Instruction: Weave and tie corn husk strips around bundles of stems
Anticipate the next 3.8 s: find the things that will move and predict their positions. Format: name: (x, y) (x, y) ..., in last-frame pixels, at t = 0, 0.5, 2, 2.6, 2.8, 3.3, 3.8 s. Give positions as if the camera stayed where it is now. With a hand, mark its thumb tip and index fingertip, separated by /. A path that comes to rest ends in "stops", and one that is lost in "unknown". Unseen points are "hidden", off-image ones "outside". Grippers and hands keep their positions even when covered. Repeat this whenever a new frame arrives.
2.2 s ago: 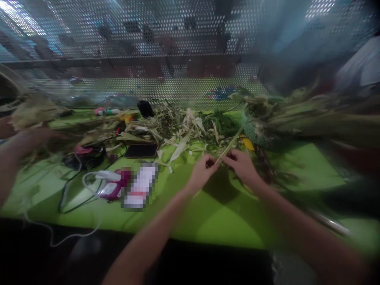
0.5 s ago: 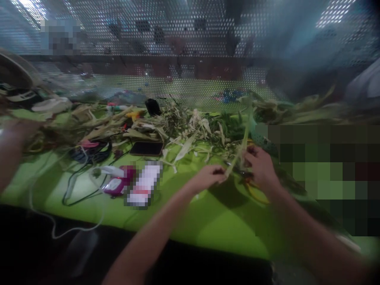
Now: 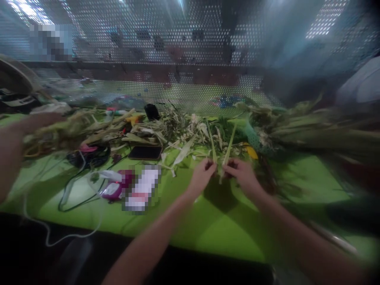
bunch of pale green corn husk strips: (218, 152) (226, 153) (181, 138) (167, 141) (174, 145) (199, 146) (177, 138)
left hand: (216, 164)/(213, 168) (220, 170)/(218, 171) (188, 157)/(189, 155) (178, 143)/(181, 146) (189, 147)/(191, 147) (206, 162)/(204, 163) (184, 145)/(184, 153)
right hand: (221, 167)/(224, 167) (220, 167)/(226, 168) (226, 150)/(225, 150) (218, 155)/(218, 155) (219, 157)/(220, 157) (226, 146)/(230, 145) (241, 137)/(241, 137)

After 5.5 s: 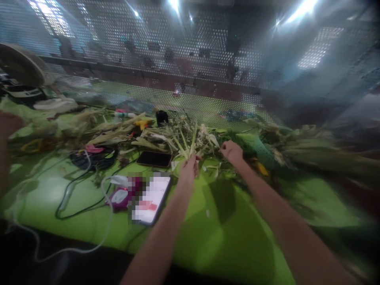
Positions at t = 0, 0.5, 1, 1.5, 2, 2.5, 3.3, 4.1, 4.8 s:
bunch of pale green corn husk strips: (188, 147) (191, 148) (207, 155) (217, 157) (219, 158) (209, 155) (194, 147) (221, 160) (224, 162)
left hand: (195, 153)/(200, 160) (203, 158)/(200, 152) (216, 165)/(212, 168) (222, 171)/(221, 174) (221, 172)/(223, 172) (218, 165)/(215, 169) (205, 157)/(200, 157) (220, 175)/(222, 177) (220, 174)/(223, 174)
right hand: (221, 149)/(222, 150) (234, 154)/(234, 157) unknown

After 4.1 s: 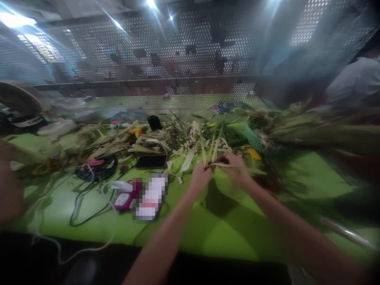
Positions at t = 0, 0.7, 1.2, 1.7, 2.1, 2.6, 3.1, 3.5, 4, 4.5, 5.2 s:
bunch of pale green corn husk strips: (210, 152) (213, 153) (212, 154) (197, 151) (186, 149) (187, 147) (204, 154) (226, 156) (224, 160) (195, 150) hidden
right hand: (218, 164)/(216, 164) (216, 161)/(216, 163) (216, 165)/(216, 166) (227, 154)/(228, 154) (256, 141)/(258, 141) unknown

